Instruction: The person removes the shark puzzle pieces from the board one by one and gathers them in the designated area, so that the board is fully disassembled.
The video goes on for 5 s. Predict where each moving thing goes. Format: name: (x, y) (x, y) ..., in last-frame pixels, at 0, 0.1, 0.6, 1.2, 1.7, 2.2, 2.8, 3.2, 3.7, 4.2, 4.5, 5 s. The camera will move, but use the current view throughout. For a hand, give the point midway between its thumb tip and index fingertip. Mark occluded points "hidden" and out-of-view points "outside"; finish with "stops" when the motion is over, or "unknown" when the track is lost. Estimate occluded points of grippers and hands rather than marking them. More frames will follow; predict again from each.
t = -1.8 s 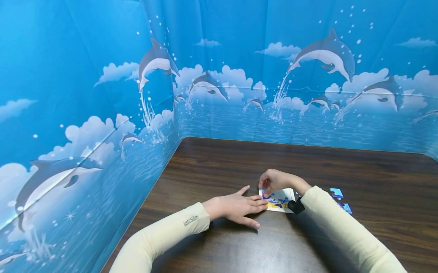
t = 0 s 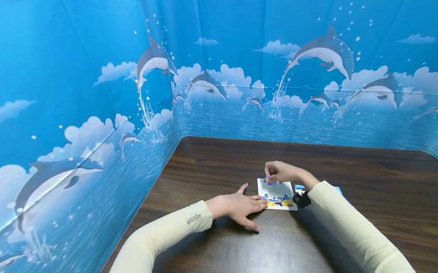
red and blue puzzle piece: (271, 181) (276, 182) (305, 192) (307, 203) stops
right hand: (263, 180) (267, 179) (297, 191) (303, 202) (302, 203) (295, 194) (297, 196) (289, 200) (278, 202) stops

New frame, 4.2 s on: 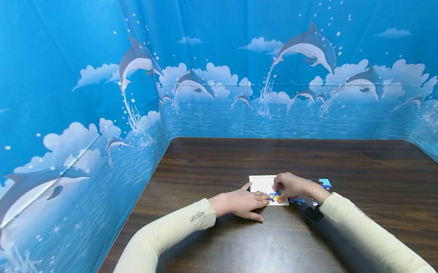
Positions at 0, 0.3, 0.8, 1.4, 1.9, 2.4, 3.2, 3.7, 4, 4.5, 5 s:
yellow shark puzzle piece: (278, 198) (278, 198) (278, 198) (280, 196) (295, 199) (315, 205) (345, 220) stops
right hand: (271, 197) (271, 197) (272, 198) (277, 193) (291, 196) (311, 200) (338, 214) (337, 215) (315, 206) (267, 200) (266, 202)

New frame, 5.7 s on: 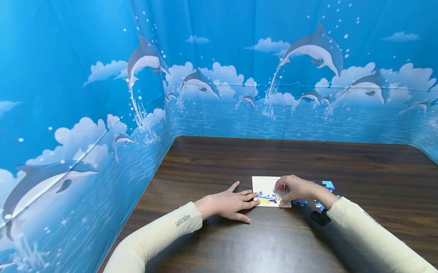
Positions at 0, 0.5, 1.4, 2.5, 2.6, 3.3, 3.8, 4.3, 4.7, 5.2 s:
dark blue, white and yellow puzzle piece: (272, 200) (273, 200) (271, 200) (308, 203) (316, 205) (326, 221) stops
right hand: (272, 199) (270, 200) (269, 199) (308, 201) (312, 203) (324, 218) (323, 219) (300, 201) (261, 197) (257, 199)

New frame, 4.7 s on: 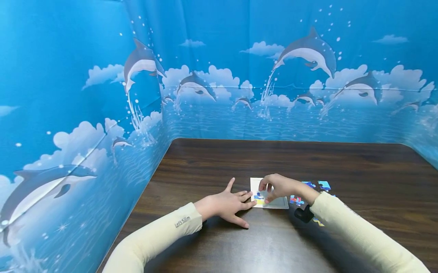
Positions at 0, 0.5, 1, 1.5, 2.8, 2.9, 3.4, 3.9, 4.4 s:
light blue and yellow corner puzzle piece: (259, 199) (258, 199) (258, 200) (259, 199) (288, 204) (293, 207) (298, 220) stops
right hand: (258, 198) (254, 200) (255, 200) (255, 199) (283, 199) (288, 202) (293, 214) (293, 217) (296, 194)

